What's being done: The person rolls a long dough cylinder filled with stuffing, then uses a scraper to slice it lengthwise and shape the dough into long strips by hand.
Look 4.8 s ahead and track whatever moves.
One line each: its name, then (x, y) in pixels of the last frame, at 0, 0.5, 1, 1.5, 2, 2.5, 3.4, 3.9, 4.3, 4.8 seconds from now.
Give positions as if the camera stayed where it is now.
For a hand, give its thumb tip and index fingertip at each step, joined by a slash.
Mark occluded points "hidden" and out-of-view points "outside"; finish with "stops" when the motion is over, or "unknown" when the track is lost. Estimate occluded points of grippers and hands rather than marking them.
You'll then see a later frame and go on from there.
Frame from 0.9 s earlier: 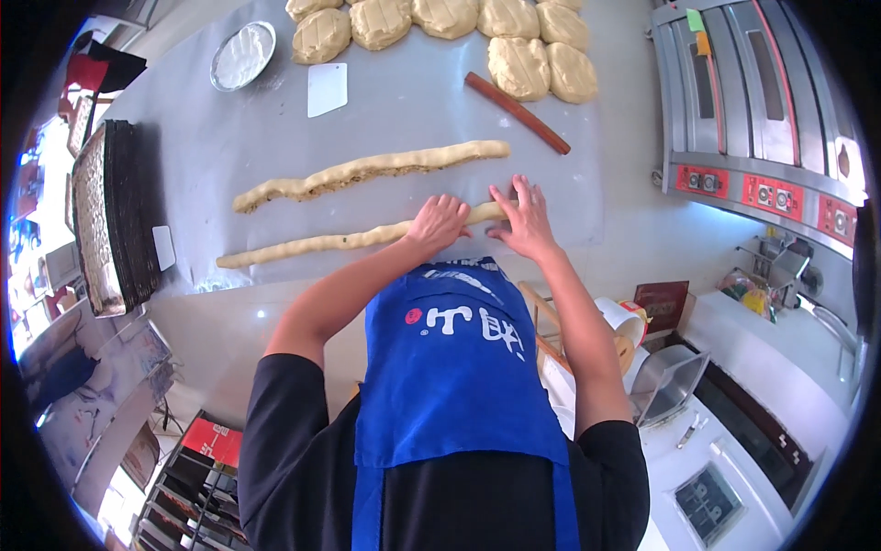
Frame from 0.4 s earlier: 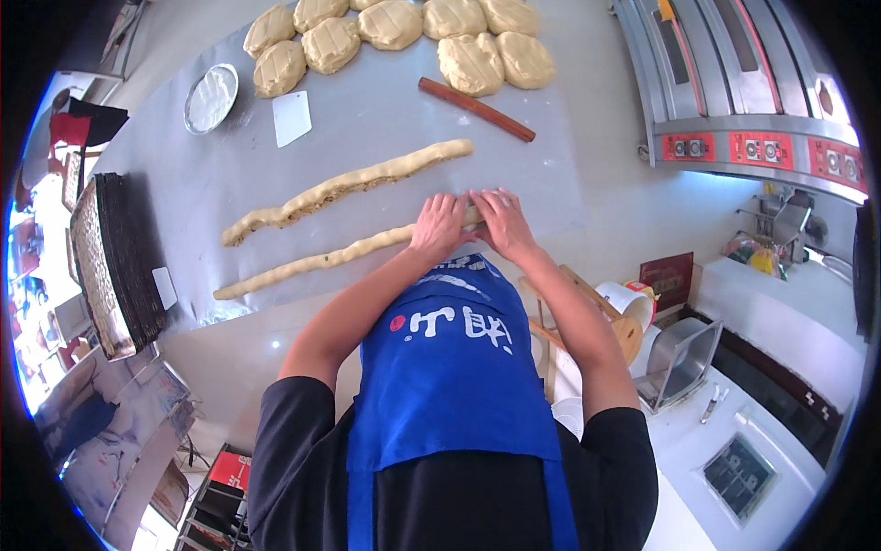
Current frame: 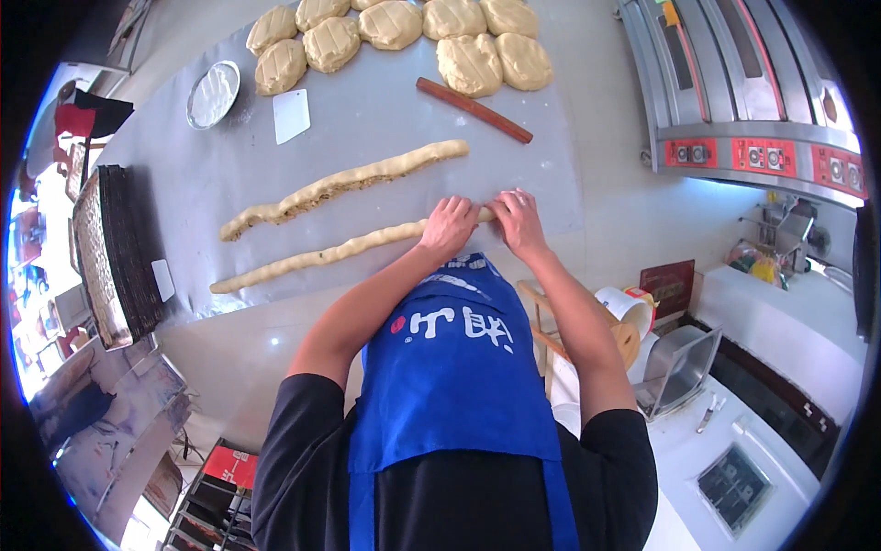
thin rolled dough log: (358, 245) (361, 239) (385, 242) (385, 242) (385, 242) (385, 242) (358, 239) stops
white plastic dough scraper: (290, 116) (290, 116) (290, 116) (295, 106) (290, 106) (357, 128) (518, 202) (534, 234) (521, 211) (523, 202)
left hand: (474, 229)/(478, 206) (474, 231)/(479, 193) (330, 127)/(302, 121) (316, 123)/(287, 110) (299, 127)/(282, 107) (435, 210)/(439, 203) (491, 219)/(491, 202) (497, 218)/(498, 201) (499, 218)/(503, 199) (499, 214)/(496, 204)
right hand: (496, 218)/(489, 199) (521, 219)/(542, 192) (542, 226)/(558, 211) (525, 232)/(535, 218) (518, 241)/(526, 229) (444, 218)/(445, 191) (512, 222)/(515, 220) (535, 234)/(531, 232) (515, 222)/(521, 228) (519, 218)/(527, 218)

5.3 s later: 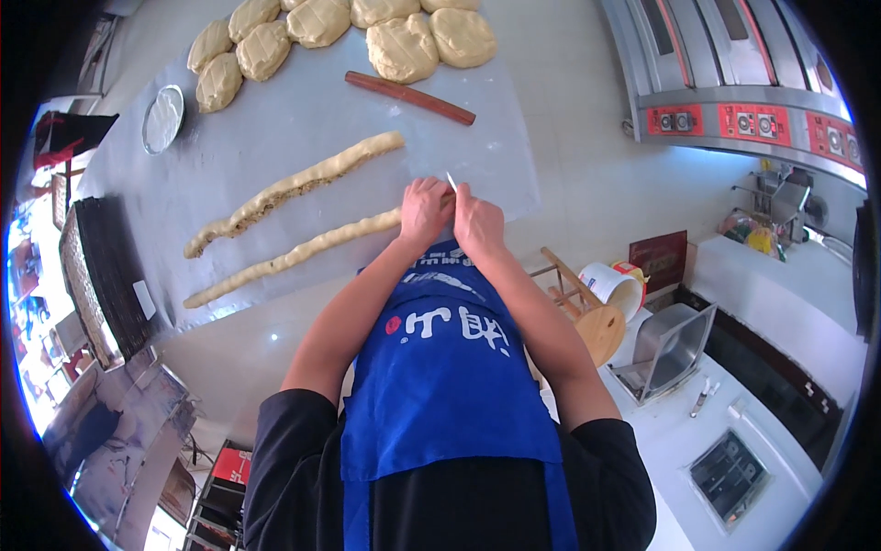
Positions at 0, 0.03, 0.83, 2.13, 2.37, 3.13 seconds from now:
white plastic dough scraper: (453, 185) (450, 185) (454, 187) (447, 196) (435, 197) (427, 196)
left hand: (451, 201)/(449, 195) (451, 201)/(449, 194) (450, 206)/(445, 198) (433, 213)/(429, 200) (432, 212)/(427, 202) (424, 213)/(421, 204)
right hand: (460, 205)/(463, 199) (458, 205)/(462, 199) (459, 206)/(464, 197) (449, 212)/(459, 204) (442, 216)/(446, 206) (431, 215)/(438, 205)

